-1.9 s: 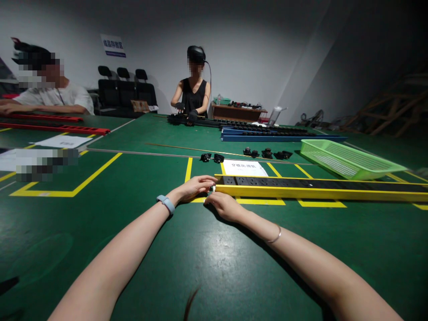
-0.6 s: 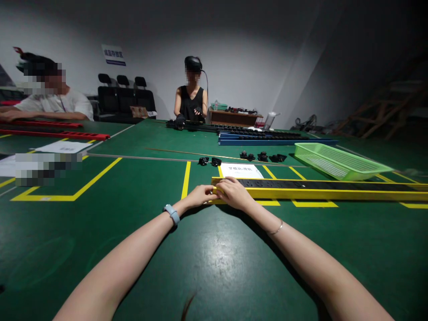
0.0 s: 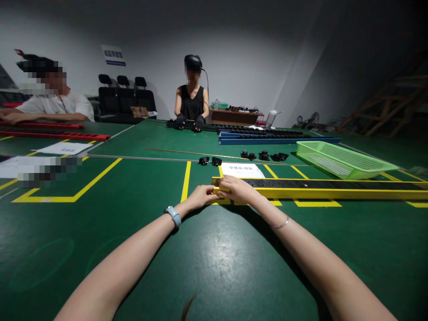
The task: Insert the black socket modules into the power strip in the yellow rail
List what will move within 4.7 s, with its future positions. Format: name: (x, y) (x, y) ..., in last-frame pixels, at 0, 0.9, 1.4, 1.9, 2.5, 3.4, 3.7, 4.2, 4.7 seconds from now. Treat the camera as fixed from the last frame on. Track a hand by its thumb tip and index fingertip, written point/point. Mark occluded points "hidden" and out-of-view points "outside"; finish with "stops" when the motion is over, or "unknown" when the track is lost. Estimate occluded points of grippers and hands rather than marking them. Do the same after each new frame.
left hand: (221, 196)/(217, 198) (220, 194)/(218, 198) (220, 194)/(216, 199) (221, 195)/(217, 198) (221, 196)/(215, 200) (194, 169)/(197, 166) (200, 165)/(201, 157) (203, 167)/(203, 162) (203, 168)/(204, 163)
right hand: (219, 193)/(223, 193) (219, 191)/(222, 193) (218, 192)/(224, 193) (227, 186)/(228, 192) (234, 184)/(235, 192) (211, 215)/(208, 219) (214, 212)/(211, 214) (214, 209)/(211, 212) (215, 208)/(210, 212)

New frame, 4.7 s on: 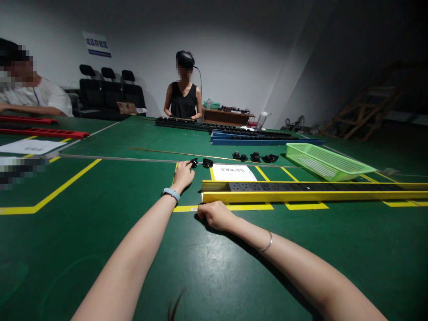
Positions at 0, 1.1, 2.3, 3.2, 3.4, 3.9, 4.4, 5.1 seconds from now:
black socket module: (193, 163) (196, 181) (195, 182) (188, 179) (188, 178) (192, 183) (194, 188) (195, 189)
left hand: (193, 170)/(194, 165) (195, 187)/(195, 170) (199, 187)/(197, 178) (195, 184)/(193, 173) (192, 182)/(194, 171) (194, 191)/(198, 175) (196, 186)/(198, 179) (197, 187)/(198, 182)
right hand: (204, 215)/(200, 219) (207, 213)/(202, 218) (208, 214)/(202, 218) (209, 214)/(203, 218) (210, 213)/(204, 218) (208, 219)/(205, 226) stops

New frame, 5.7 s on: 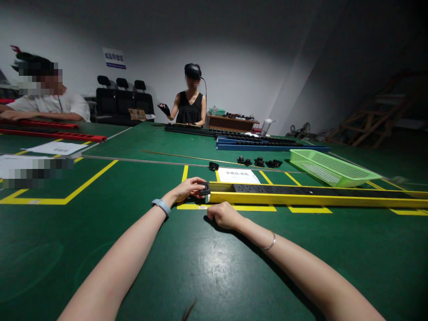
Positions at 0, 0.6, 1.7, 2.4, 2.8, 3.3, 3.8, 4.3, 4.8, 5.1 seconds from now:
black socket module: (205, 188) (205, 188) (208, 188) (211, 188) (214, 187) (217, 187) (220, 187) (223, 187) (228, 187) (230, 187)
right hand: (214, 215)/(211, 221) (214, 216)/(210, 221) (214, 215)/(210, 221) (213, 216)/(211, 221) (213, 215)/(210, 221) (214, 208)/(205, 201) (219, 203)/(214, 189) (219, 203)/(214, 191) (220, 199)/(221, 187) (222, 199)/(222, 186)

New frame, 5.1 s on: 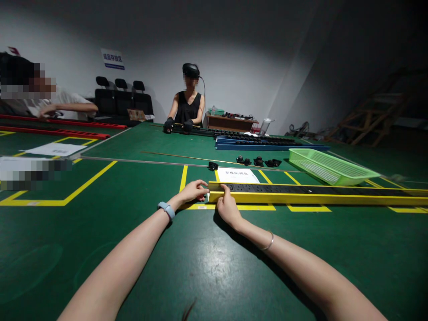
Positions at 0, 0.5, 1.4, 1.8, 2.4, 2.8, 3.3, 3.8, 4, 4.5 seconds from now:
left hand: (210, 191)/(209, 187) (201, 185)/(205, 182) (211, 176)/(212, 176) (212, 175)/(214, 172) (214, 176)/(215, 173) (214, 176)/(214, 172) (213, 177)/(214, 174) (214, 176)/(214, 174) (214, 174)/(214, 174) (211, 169)/(213, 164)
right hand: (222, 199)/(222, 186) (217, 205)/(211, 190) (216, 210)/(207, 207) (214, 208)/(205, 207) stops

